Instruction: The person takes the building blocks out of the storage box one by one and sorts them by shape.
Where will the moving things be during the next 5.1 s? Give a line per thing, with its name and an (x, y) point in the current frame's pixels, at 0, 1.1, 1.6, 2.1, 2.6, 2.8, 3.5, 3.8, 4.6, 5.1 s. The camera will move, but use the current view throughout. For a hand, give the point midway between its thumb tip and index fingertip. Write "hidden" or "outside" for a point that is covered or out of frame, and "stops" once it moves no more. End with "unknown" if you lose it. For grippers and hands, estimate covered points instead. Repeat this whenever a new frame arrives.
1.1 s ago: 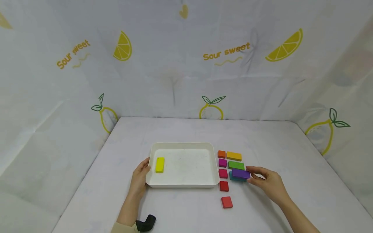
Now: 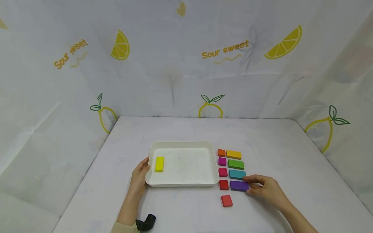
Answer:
bright yellow rectangular block: (159, 164) (159, 164) (159, 164) (159, 164) (159, 164) (159, 164) (159, 163) (163, 158) (196, 152) (233, 158)
right hand: (248, 186) (225, 173) (186, 158) (167, 157) (165, 160) (163, 162) (162, 163) (168, 157) (201, 149) (240, 157)

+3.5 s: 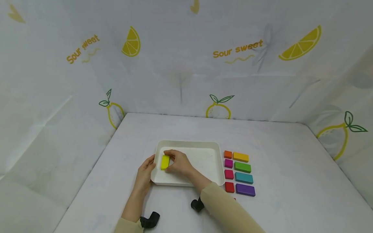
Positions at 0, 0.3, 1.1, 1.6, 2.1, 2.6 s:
bright yellow rectangular block: (165, 162) (169, 157) (202, 152) (241, 161) (260, 185) hidden
right hand: (168, 162) (174, 156) (208, 150) (248, 161) (270, 185) unknown

